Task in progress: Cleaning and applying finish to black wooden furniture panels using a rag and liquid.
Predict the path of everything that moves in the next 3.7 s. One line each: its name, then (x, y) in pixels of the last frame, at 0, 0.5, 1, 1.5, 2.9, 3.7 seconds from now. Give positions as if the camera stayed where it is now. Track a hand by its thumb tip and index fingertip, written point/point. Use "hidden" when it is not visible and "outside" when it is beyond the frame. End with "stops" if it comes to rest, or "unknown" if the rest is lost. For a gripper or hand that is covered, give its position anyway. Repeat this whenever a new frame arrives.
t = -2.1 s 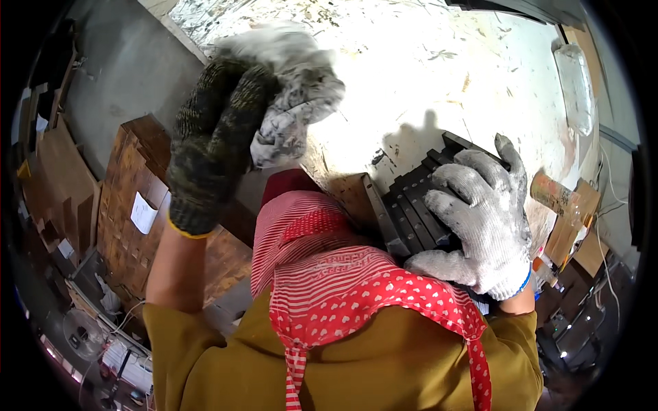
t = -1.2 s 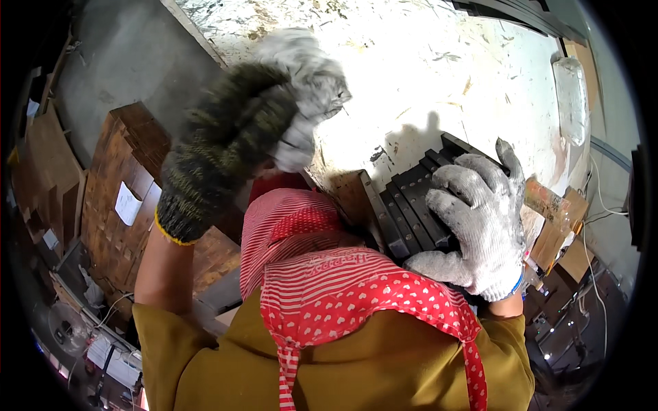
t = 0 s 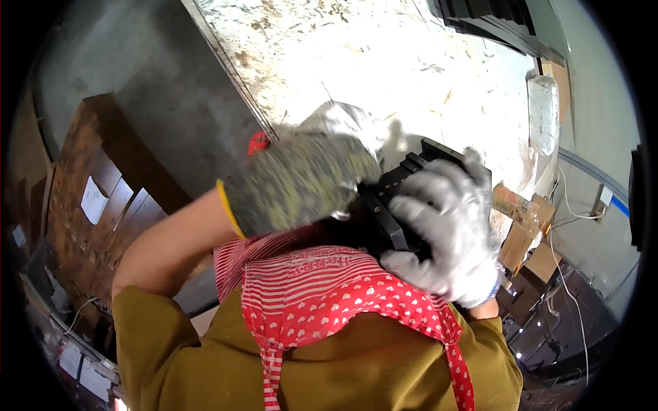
stained white rag: (347, 132) (382, 183) (356, 143) (357, 167) (384, 188) (340, 174)
stack of black wooden panels: (403, 200) (410, 203) (401, 200) (399, 196) (436, 196) (402, 193)
stack of black wooden panels: (452, 156) (453, 159) (455, 169) (455, 165) (471, 173) (452, 163)
left hand: (351, 191)/(369, 173) (392, 196)/(407, 177) (380, 178)/(397, 158) (350, 158)/(387, 157) (336, 227)/(371, 199) (341, 212)/(363, 178)
right hand: (386, 260)/(405, 202) (391, 259)/(391, 227) (391, 255)/(395, 229) (393, 258)/(393, 224) (401, 262)/(415, 243) (390, 258)/(399, 235)

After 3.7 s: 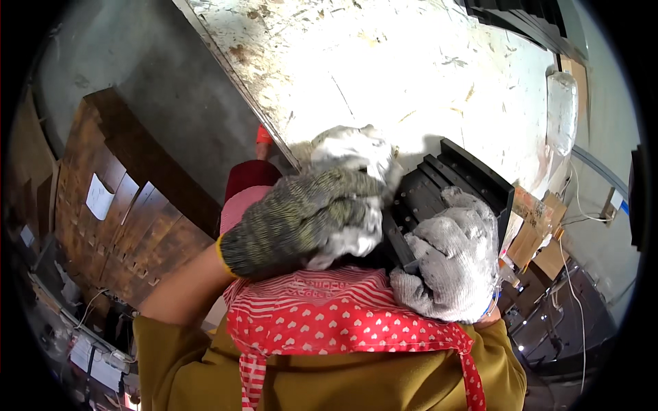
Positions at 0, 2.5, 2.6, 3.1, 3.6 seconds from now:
stained white rag: (355, 180) (410, 172) (414, 208) (391, 185) (412, 237)
stack of black wooden panels: (422, 203) (448, 196) (458, 204) (416, 211) (457, 188)
stack of black wooden panels: (478, 175) (478, 177) (489, 189) (476, 181) (482, 182)
left hand: (355, 222)/(380, 185) (400, 259)/(443, 238) (395, 238)/(423, 226) (386, 180)/(415, 157) (351, 197)/(369, 155)
right hand: (405, 273)/(416, 250) (415, 277)/(424, 238) (408, 269)/(419, 232) (402, 270)/(420, 263) (403, 268)/(415, 243)

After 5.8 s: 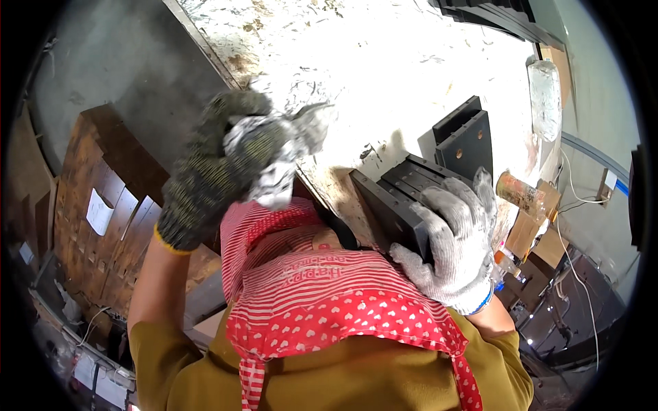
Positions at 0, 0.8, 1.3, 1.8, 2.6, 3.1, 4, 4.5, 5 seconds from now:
stained white rag: (276, 154) (358, 194) (453, 132) (458, 127) (557, 107) (501, 150) (508, 136) stops
stack of black wooden panels: (403, 197) (409, 200) (461, 275) (429, 250) (427, 255) (394, 237) (381, 224) (405, 238) (403, 239)
plastic bottle with orange cap: (521, 194) (521, 194) (521, 194) (521, 194) (521, 194) (521, 194) (506, 82) (506, 78) (512, 78)
left hand: (274, 135)/(270, 113) (355, 184)/(383, 165) (470, 88)/(474, 86) (460, 73)/(466, 73) (567, 71)/(561, 67) (507, 133)/(524, 126) (493, 89)/(514, 63) (493, 66)/(515, 67) (498, 63)/(521, 61)
right hand: (402, 247)/(419, 210) (402, 247)/(417, 217) (399, 232)/(412, 214) (354, 203)/(363, 176) (370, 214)/(375, 202) (317, 151)/(327, 129) (300, 131)/(313, 111) (335, 183)/(335, 154) (345, 162)/(338, 141)

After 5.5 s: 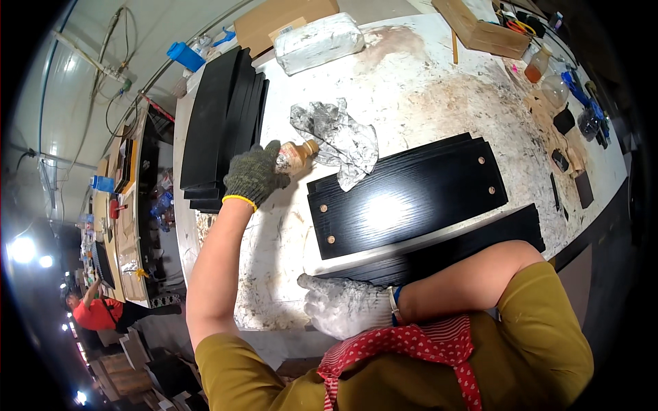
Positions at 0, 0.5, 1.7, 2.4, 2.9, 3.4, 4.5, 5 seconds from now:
stained white rag: (337, 140) (337, 140) (309, 157) (318, 302) (304, 314) (343, 273) (342, 302) (321, 296)
stack of black wooden panels: (432, 261) (435, 260) (427, 260) (341, 317) (332, 305) (343, 317) (334, 314) (330, 320)
plastic bottle with orange cap: (290, 159) (294, 123) (402, 93) stops
left hand: (285, 179)/(273, 149) (310, 137)/(292, 107) (266, 168)/(270, 161) (312, 317)/(315, 293) (274, 331)/(268, 313) (344, 303)/(339, 284) (327, 317)/(301, 307) (344, 319)/(331, 298)
right hand: (326, 303)/(312, 294) (314, 321)/(313, 307) (343, 320)/(321, 299) (351, 320)/(335, 310) (358, 322)/(336, 313) (359, 327)/(339, 320) (361, 331)/(340, 324) (358, 337)/(337, 332)

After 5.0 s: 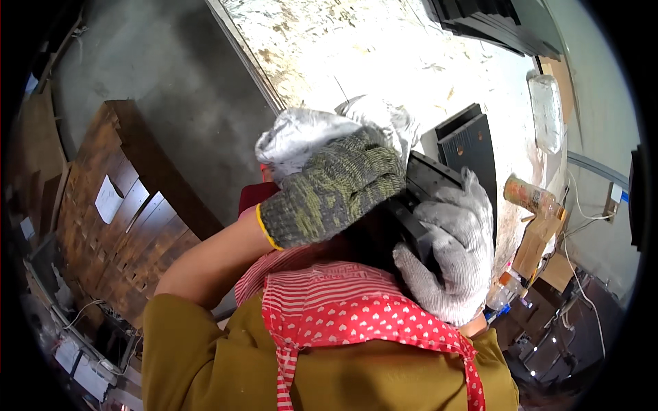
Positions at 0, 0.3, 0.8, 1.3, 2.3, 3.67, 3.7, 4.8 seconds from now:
stained white rag: (339, 132) (368, 165) (368, 144) (317, 144) (346, 190) (291, 200) (302, 200) (312, 192)
stack of black wooden panels: (411, 203) (412, 208) (409, 210) (400, 196) (393, 222) (385, 208) stops
left hand: (363, 197)/(390, 168) (367, 203)/(386, 179) (371, 175)/(386, 169) (303, 123)/(304, 92) (351, 213)/(376, 189) (274, 208)/(272, 184) (292, 208)/(297, 171) (313, 186)/(322, 180)
right hand: (401, 255)/(415, 230) (399, 261)/(417, 241) (399, 258)/(414, 238) (390, 260)/(403, 236) (383, 283)/(392, 256) (384, 255)/(393, 233) (385, 256)/(394, 233) (380, 258)/(390, 238)

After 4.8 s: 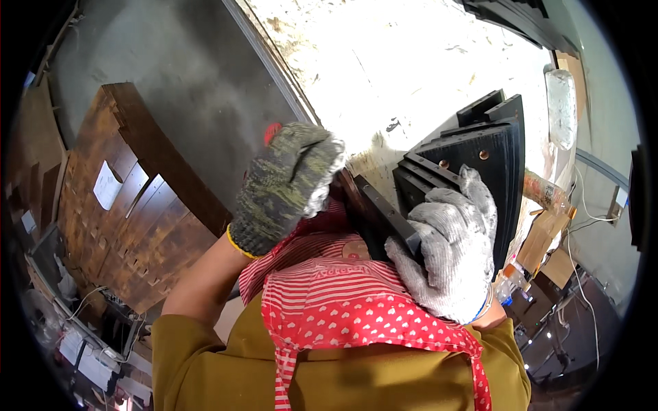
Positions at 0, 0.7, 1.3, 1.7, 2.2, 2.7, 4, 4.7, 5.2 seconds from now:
stained white rag: (327, 175) (350, 164) (369, 167) (347, 191) (361, 197) (353, 211) (345, 229) (354, 223) (354, 216)
stack of black wooden panels: (405, 200) (425, 182) (388, 254) (395, 237) (395, 268) (395, 268) (405, 276) (408, 286) (407, 279)
left hand: (328, 169)/(337, 163) (395, 252)/(422, 227) (380, 259)/(414, 239) (347, 173)/(381, 158) (415, 236)/(439, 214) (350, 194)/(379, 168) (371, 204)/(378, 156) (353, 189)/(396, 166) (356, 188)/(390, 167)
right hand: (399, 250)/(413, 229) (400, 254)/(411, 208) (393, 227)/(419, 174) (398, 236)/(409, 204) (396, 232)/(410, 207) (400, 239)/(409, 213) (377, 224)/(390, 202) (391, 229)/(388, 204) (384, 225)/(389, 199)

